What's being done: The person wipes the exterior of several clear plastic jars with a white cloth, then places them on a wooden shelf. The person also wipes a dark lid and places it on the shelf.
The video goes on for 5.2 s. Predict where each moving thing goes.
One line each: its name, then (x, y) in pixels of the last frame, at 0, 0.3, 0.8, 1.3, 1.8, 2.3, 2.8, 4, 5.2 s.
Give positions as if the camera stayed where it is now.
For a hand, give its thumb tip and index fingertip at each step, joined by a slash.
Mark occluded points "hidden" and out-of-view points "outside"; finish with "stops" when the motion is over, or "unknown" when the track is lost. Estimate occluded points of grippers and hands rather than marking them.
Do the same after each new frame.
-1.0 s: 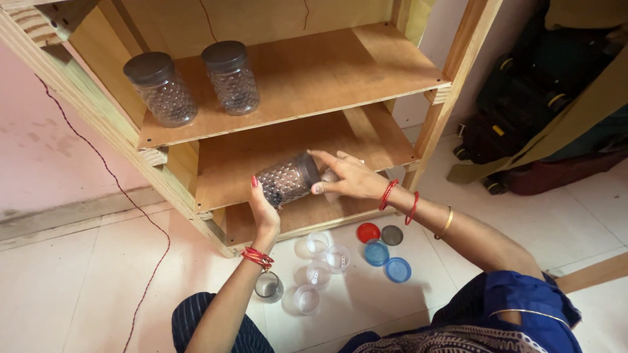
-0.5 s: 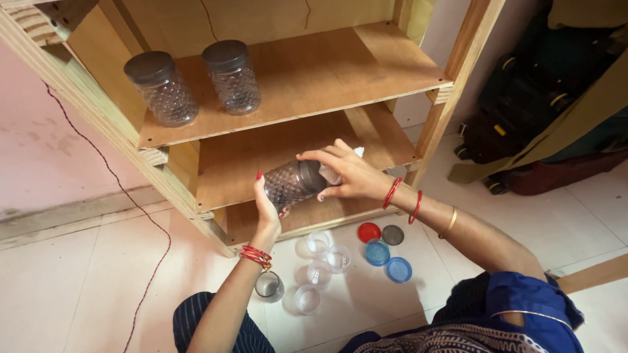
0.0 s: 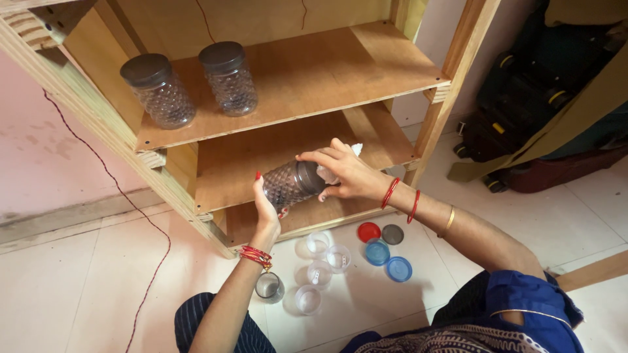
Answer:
clear textured plastic jar with dark lid: (292, 182) (290, 183) (291, 182) (291, 182) (292, 183) (289, 183) (288, 182) (297, 193) (265, 162)
white cloth: (330, 173) (328, 174) (331, 174) (331, 173) (332, 173) (331, 178) (329, 177) (352, 159) (331, 140)
left hand: (257, 176)/(277, 179) (254, 177)/(273, 180) (255, 177)/(274, 180) (255, 178)/(274, 180) (257, 179)/(278, 182) (256, 187)/(271, 180) (260, 192)/(265, 174) (264, 183)/(286, 185) (287, 178)/(248, 156)
right hand: (323, 202)/(301, 157) (323, 201)/(300, 159) (325, 200)/(299, 158) (326, 198)/(298, 160) (322, 204)/(301, 156) (318, 201)/(304, 150) (315, 196)/(304, 148) (306, 212)/(307, 164) (333, 146)/(334, 128)

